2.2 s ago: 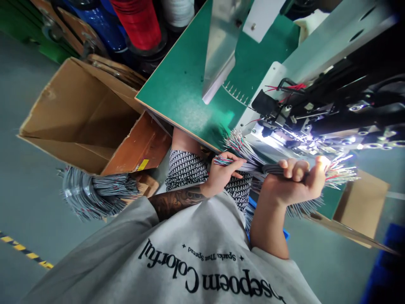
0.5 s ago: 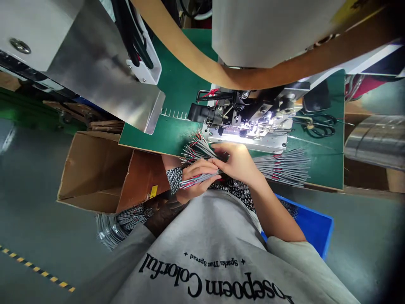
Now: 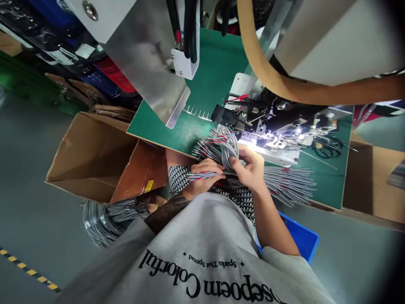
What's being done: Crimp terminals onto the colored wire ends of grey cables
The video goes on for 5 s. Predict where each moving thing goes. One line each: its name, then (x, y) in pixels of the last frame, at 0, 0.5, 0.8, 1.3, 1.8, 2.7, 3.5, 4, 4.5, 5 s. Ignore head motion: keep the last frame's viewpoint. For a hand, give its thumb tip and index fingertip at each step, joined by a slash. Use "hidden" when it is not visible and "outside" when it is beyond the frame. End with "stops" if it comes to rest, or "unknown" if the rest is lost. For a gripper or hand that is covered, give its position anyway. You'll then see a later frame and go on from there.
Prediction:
bundle of grey cables with colored wire ends: (244, 173) (240, 172) (236, 171) (236, 171) (239, 172) (244, 162) (248, 165) (242, 171) stops
left hand: (227, 179)/(222, 176) (225, 176)/(221, 175) (225, 177)/(222, 177) (226, 177)/(221, 178) (224, 175)/(222, 175) (237, 155)/(230, 140) (236, 152)/(230, 150) (221, 157)/(215, 156) (221, 157)/(215, 155) (223, 157)/(213, 154)
right hand: (231, 157)/(226, 149) (218, 153)/(224, 154) (210, 149)/(220, 161) (213, 147)/(216, 156) (214, 162)/(207, 156) (251, 166)/(247, 164) (233, 150)/(228, 149) (280, 173)/(276, 171) (274, 186)/(276, 183) (272, 186)/(268, 186)

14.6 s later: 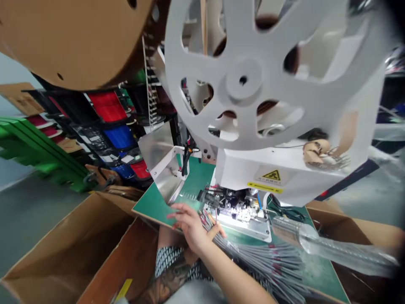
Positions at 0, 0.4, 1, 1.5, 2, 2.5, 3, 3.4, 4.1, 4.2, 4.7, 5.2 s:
bundle of grey cables with colored wire ends: hidden hidden (236, 236) (240, 244) (243, 247) (241, 243) stops
right hand: (176, 217)/(173, 210) (232, 234)/(232, 244) (238, 224)/(239, 231) (238, 225)/(241, 230) (240, 224)/(241, 236) (241, 223)/(238, 231) (242, 219)/(243, 229) (240, 216)/(242, 229) (246, 223)/(245, 238) (245, 223)/(244, 238) (241, 216)/(247, 237) (241, 215)/(245, 234)

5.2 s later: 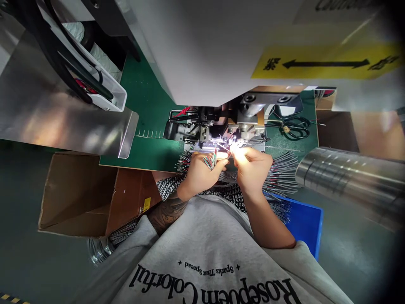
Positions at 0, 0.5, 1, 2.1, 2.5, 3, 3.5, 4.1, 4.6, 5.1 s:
left hand: (228, 159)/(228, 168) (229, 159)/(230, 163) (232, 159)/(218, 172) (224, 151)/(221, 163) (224, 149)/(221, 161) (229, 159)/(228, 155) (226, 151)/(223, 162) (226, 149)/(218, 168) (225, 154)/(220, 159) (208, 164)/(197, 150)
right hand: (230, 145)/(235, 164) (236, 155)/(232, 172) (231, 154)/(230, 168) (231, 148)/(239, 168) (230, 146)/(236, 168) (230, 157)/(231, 174) (231, 148)/(236, 170) (230, 147)/(238, 167) (228, 154)/(227, 171) unknown

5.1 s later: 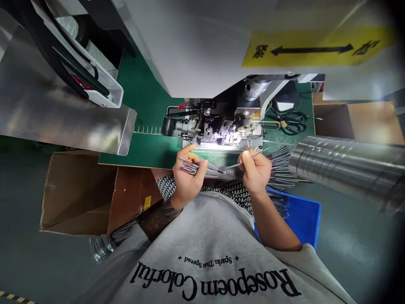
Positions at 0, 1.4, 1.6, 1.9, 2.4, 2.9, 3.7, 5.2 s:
left hand: (207, 160)/(196, 146) (230, 164)/(219, 168) (229, 163)/(223, 167) (218, 160)/(217, 166) (225, 166)/(225, 170) (219, 162)/(215, 167) (218, 160)/(216, 164) (219, 153)/(221, 161)

